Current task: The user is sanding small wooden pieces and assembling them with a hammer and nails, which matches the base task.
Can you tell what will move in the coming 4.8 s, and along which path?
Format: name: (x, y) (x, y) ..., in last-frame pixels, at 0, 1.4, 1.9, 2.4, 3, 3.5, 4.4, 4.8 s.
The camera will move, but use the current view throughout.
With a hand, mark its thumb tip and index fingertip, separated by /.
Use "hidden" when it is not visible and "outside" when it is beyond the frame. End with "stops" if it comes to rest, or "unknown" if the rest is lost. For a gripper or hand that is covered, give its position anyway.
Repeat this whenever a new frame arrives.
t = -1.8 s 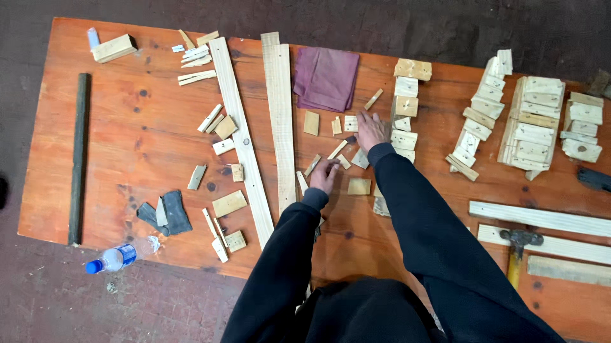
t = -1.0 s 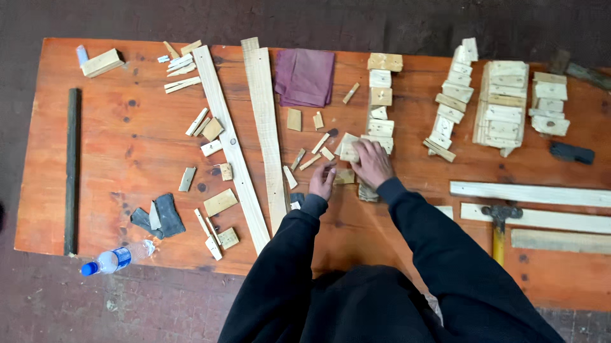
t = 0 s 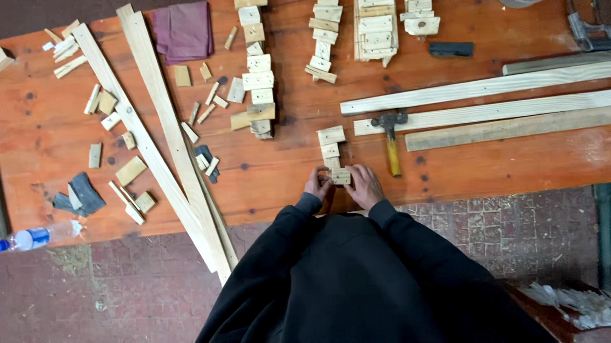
small pale wooden block with holes: (341, 176) (336, 168) stops
left hand: (331, 179)/(328, 169) (327, 174)/(324, 166) (326, 174)/(324, 164) (325, 173)/(323, 163) (327, 172)/(324, 163) (324, 165)/(323, 160) (397, 114)/(398, 110) (466, 75)/(463, 72)
right hand: (345, 185)/(345, 167) (341, 175)/(341, 157) (340, 173)/(339, 154) (340, 172)/(341, 155) (340, 172)/(342, 154) (348, 168)/(355, 157) (437, 115)/(439, 110) (509, 64)/(508, 65)

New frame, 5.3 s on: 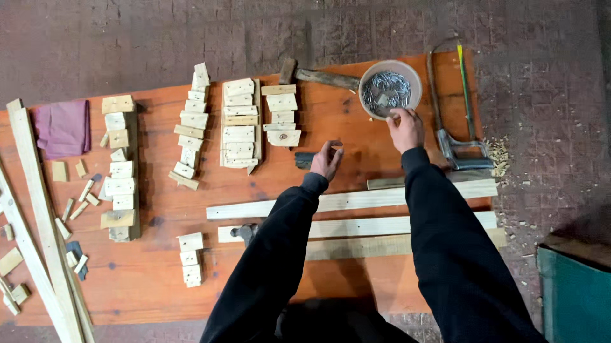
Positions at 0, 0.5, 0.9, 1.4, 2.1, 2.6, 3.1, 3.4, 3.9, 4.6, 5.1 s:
ball-peen hammer with yellow handle: (245, 243) (245, 243) (245, 243) (245, 243) (245, 243) (245, 243) (251, 253) (255, 247) (256, 248) (217, 278) (203, 287)
small metal nail: hidden hidden hidden (376, 125) (279, 239) (200, 279) (180, 282) (187, 276) (193, 269) (193, 270) hidden
left hand: (341, 150)/(340, 146) (354, 142)/(353, 138) (351, 149)/(351, 145) (345, 161)/(346, 159) (265, 240)/(274, 238) (196, 279)/(196, 273) (181, 283)/(181, 279) (188, 280)/(188, 276) (194, 269)/(193, 265) (194, 270)/(193, 269) (198, 266)/(197, 262)
right hand: (388, 119)/(392, 113) (385, 98)/(381, 92) (383, 95)/(384, 94) (379, 120)/(379, 122) (285, 238)/(287, 238) (206, 276)/(207, 279) (237, 273)/(244, 267) (238, 260)/(252, 251) (239, 262)/(250, 253) (192, 288)/(208, 288) (178, 300)/(199, 296)

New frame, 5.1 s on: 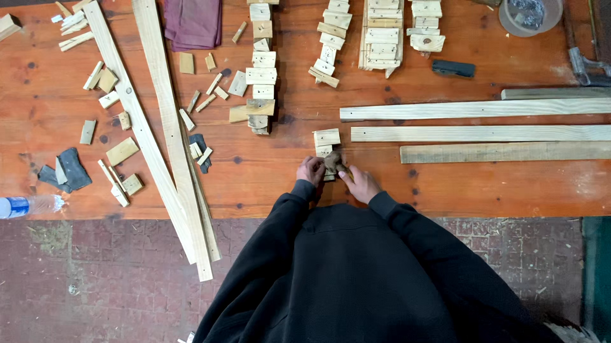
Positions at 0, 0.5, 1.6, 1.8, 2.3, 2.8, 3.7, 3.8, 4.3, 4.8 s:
ball-peen hammer with yellow handle: (346, 174) (346, 173) (343, 172) (343, 171) (343, 170) (340, 173) (395, 147) (394, 146) (393, 148) (392, 151)
left hand: (325, 164)/(324, 161) (324, 164)/(324, 161) (331, 176)/(320, 163) (331, 175)/(318, 155) (331, 174)/(321, 152) (330, 174)/(321, 150) (326, 164)/(319, 151) (325, 164)/(319, 152) (323, 165)/(319, 152) (326, 176)/(319, 152)
right hand: (340, 173)/(349, 178) (340, 171)/(348, 176) (339, 172)/(349, 178) (337, 173)/(348, 178) (339, 172)/(346, 171) (335, 175)/(344, 172) (391, 152)/(400, 145) (391, 151)/(400, 145) (389, 153)/(398, 146) (387, 160)/(398, 148)

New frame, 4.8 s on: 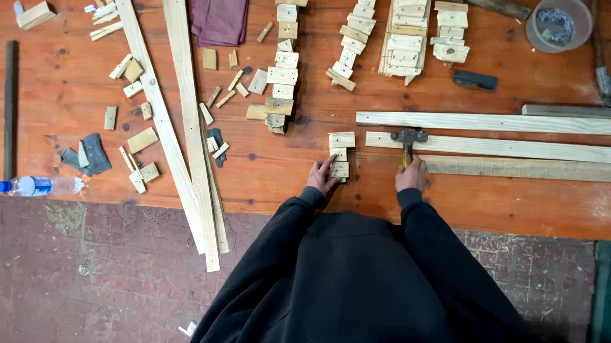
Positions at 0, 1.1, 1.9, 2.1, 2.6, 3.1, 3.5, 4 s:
short narrow pale wooden strip: (205, 113) (205, 113) (205, 113) (205, 113) (202, 112) (211, 116) (267, 141) (332, 170)
left hand: (339, 178)/(334, 154) (331, 171)/(323, 156) (238, 139)/(235, 134) (225, 132)/(221, 127) (213, 121)/(201, 119) (210, 128)/(203, 121) (261, 149)/(258, 141) (321, 176)/(323, 165)
right hand: (402, 167)/(414, 156) (372, 177)/(374, 167) (272, 156)/(275, 151) (257, 146)/(260, 139) (245, 143)/(248, 137) (251, 142)/(254, 137) (282, 144)/(283, 131) (347, 173)/(346, 166)

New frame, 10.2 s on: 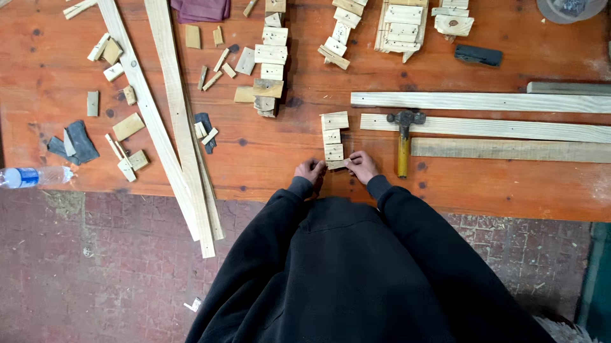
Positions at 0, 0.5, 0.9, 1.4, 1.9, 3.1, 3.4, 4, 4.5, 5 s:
left hand: (326, 162)/(322, 169) (329, 164)/(322, 169) (328, 164)/(321, 170) (328, 163)/(321, 170) (328, 162)/(320, 170) (458, 108)/(452, 118) (497, 77)/(489, 88) (536, 31)/(528, 43) (529, 40)/(520, 52) (529, 43)/(522, 55)
right hand: (347, 162)/(352, 157) (346, 166)/(349, 160) (345, 164)/(349, 159) (343, 163)/(347, 160) (340, 161)/(345, 161) (487, 108)/(478, 114) (540, 70)/(531, 79) outside outside outside

